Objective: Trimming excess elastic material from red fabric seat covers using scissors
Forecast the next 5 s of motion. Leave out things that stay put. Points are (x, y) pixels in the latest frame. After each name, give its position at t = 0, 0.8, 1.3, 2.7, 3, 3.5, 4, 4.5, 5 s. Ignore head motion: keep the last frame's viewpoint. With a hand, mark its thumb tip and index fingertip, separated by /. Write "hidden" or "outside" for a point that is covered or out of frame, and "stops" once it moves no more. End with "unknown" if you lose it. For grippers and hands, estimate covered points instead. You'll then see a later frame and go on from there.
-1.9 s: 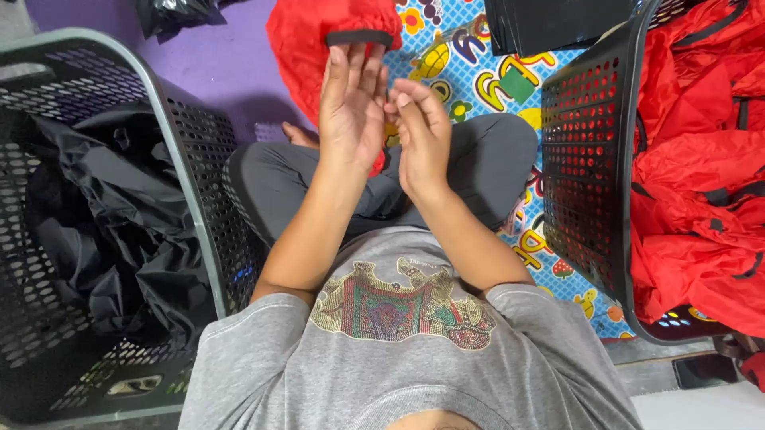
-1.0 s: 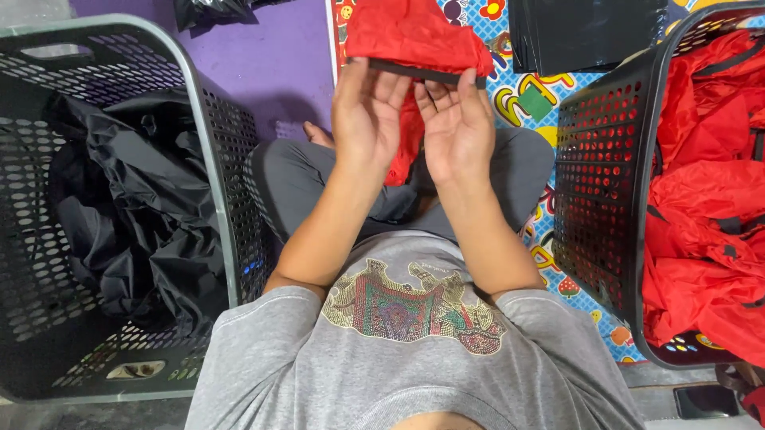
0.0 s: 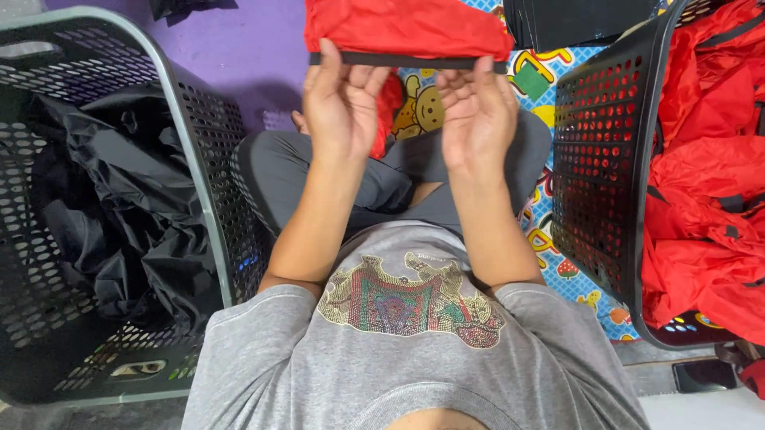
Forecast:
red fabric seat cover with black elastic: (404, 30) (417, 29) (413, 33) (393, 44) (400, 44) (405, 48) (418, 46) (401, 46) (401, 46)
left hand: (320, 47)/(343, 45) (260, 38)/(291, 21) (339, 49)/(357, 63) (318, 55)/(346, 61) (307, 56)/(348, 59) (333, 58)/(376, 68) (391, 66)/(399, 67) (377, 68)/(382, 73) (372, 62)/(384, 70)
right hand: (491, 65)/(476, 65) (570, 63)/(551, 56) (507, 80)/(484, 79) (495, 68)/(474, 69) (523, 64)/(499, 64) (525, 68)/(507, 68) (445, 80)/(430, 74) (457, 80)/(452, 86) (462, 79)/(454, 81)

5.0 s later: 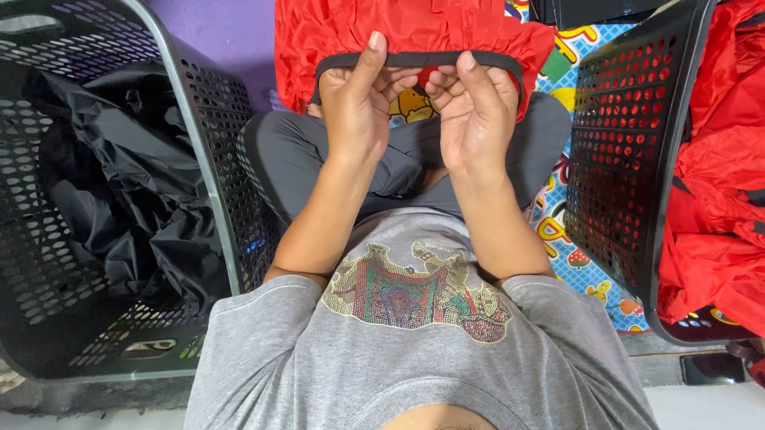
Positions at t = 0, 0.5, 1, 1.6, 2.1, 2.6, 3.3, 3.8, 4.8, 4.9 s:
red fabric seat cover with black elastic: (409, 26) (405, 31) (417, 28) (420, 30) (431, 37) (414, 34) (416, 37) (401, 34) (415, 46) (424, 54)
left hand: (376, 45)/(389, 53) (396, 57)/(400, 74) (394, 53)/(404, 57) (374, 50)/(399, 65) (364, 51)/(387, 82) (394, 65)/(405, 65) (424, 70)/(418, 68) (411, 61)/(420, 90) (394, 65)/(402, 82) (378, 56)/(391, 80)
right hand: (474, 63)/(465, 64) (432, 73)/(434, 65) (462, 62)/(451, 70) (484, 58)/(467, 65) (431, 92)/(462, 83) (453, 76)/(446, 77) (464, 71)/(459, 65) (478, 66)/(462, 69) (540, 62)/(536, 56) (571, 87)/(576, 83)

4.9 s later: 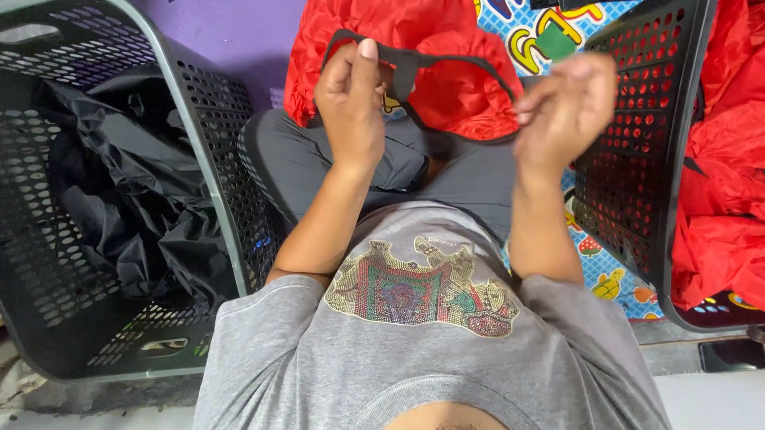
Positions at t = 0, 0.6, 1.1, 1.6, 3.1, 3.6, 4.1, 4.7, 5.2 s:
red fabric seat cover with black elastic: (412, 45) (435, 59) (433, 73) (430, 90) (416, 94) (415, 87) (401, 42) (398, 42) (372, 41)
pink-handled scissors: hidden hidden (546, 200) (579, 174) (465, 98) (494, 92) (520, 39) (502, 101) (448, 112)
left hand: (365, 50)/(380, 74) (374, 46)/outside (389, 60)/(358, 14) (395, 64)/(356, 9) (406, 85)/(359, 24) (404, 80)/(365, 12) (406, 92)/(388, 77) (390, 79)/(366, 67) (396, 85)/(376, 84)
right hand: (568, 72)/(572, 69) (509, 192)/(534, 177) (530, 199)/(536, 197) (550, 203)/(562, 196) (489, 144)/(496, 134) (489, 153)/(503, 132) (447, 111)/(485, 89) (436, 157)/(491, 126) (423, 155)/(464, 137)

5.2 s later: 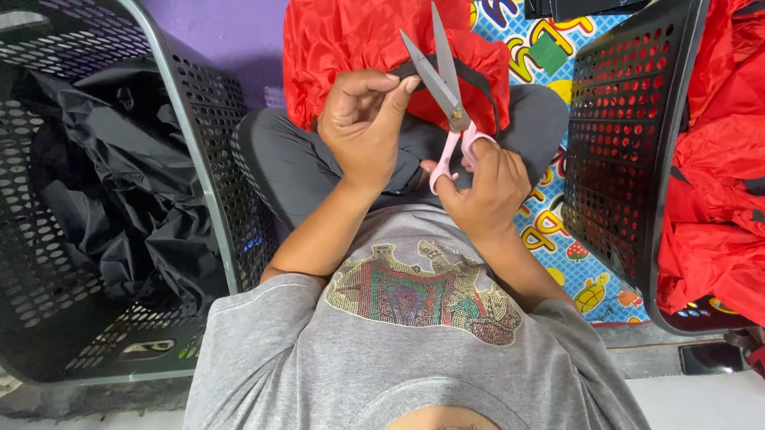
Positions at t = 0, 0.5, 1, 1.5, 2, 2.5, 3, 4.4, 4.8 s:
red fabric seat cover with black elastic: (388, 42) (387, 42) (394, 44) (384, 38) (404, 32) (400, 29) (400, 33) (416, 49) (437, 98)
pink-handled scissors: (457, 116) (456, 113) (455, 122) (449, 112) (467, 120) (445, 116) (447, 112) (546, 52) (554, 35)
left hand: (410, 88)/(390, 86) (408, 84)/(393, 83) (405, 76)/(390, 72) (403, 77)/(386, 77) (390, 71)/(370, 71) (394, 74)/(371, 74) (394, 75)/(367, 74) (407, 75)/(395, 60) (389, 60)/(402, 74)
right hand: (429, 158)/(471, 141) (434, 154)/(467, 146) (423, 168)/(467, 149) (430, 163)/(462, 148) (433, 177)/(470, 151) (425, 166)/(460, 154) (436, 161)/(460, 154) (490, 98)/(526, 77) (499, 90)/(529, 66)

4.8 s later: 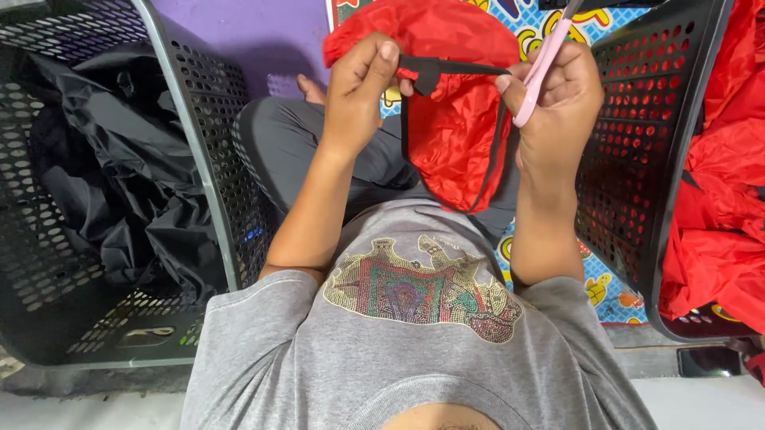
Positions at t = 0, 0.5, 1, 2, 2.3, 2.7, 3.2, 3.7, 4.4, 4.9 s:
red fabric seat cover with black elastic: (440, 90) (446, 91) (446, 94) (435, 50) (440, 56) (430, 81) (422, 94) (415, 107) (417, 109) (426, 87)
pink-handled scissors: (562, 24) (541, 36) (536, 38) (465, 106) (469, 109) (473, 113) (500, 111) (493, 117) (494, 118) (563, 99)
left hand: (390, 49)/(403, 64) (415, 74)/(410, 68) (414, 82)/(411, 64) (409, 73)/(401, 46) (410, 76)/(403, 46) (409, 83)/(404, 51) (408, 79)/(404, 38) (407, 85)/(408, 32) (411, 89)/(413, 28) (399, 84)/(400, 22)
right hand: (503, 81)/(535, 57) (491, 92)/(525, 67) (488, 94)/(519, 69) (472, 164)/(491, 133) (476, 159)/(492, 137) (478, 158)/(497, 140) (478, 158)/(517, 140) (496, 154)/(525, 142) (501, 148)/(530, 147) (541, 152)/(550, 133)

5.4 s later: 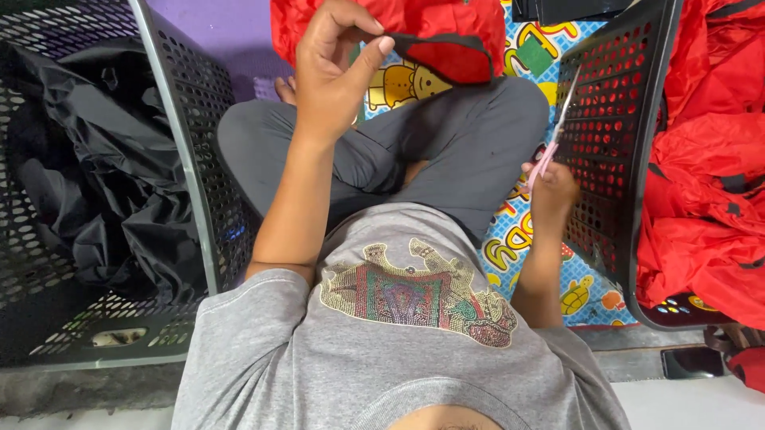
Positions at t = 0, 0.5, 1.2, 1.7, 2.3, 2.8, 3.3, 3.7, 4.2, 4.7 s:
red fabric seat cover with black elastic: (412, 26) (397, 51) (380, 21) (387, 12) (375, 1) (389, 12) (395, 36) (389, 17) (380, 36) (429, 9)
left hand: (387, 46)/(374, 29) (365, 32)/outside (388, 47)/(370, 6) (323, 35)/(292, 10) (243, 25)/outside (277, 51)/(278, 36) (252, 34)/(252, 45) (275, 35)/(257, 15) (250, 26)/(233, 0) (364, 90)/(375, 113)
right hand: (528, 169)/(535, 167) (506, 188)/(511, 193) (471, 118)/(484, 101) (482, 31)/(478, 9) (532, 19)/(529, 0) (541, 7)/(538, 1) (576, 7)/(569, 14) (528, 19)/(538, 9) (515, 25)/(522, 14) (495, 26)/(514, 19)

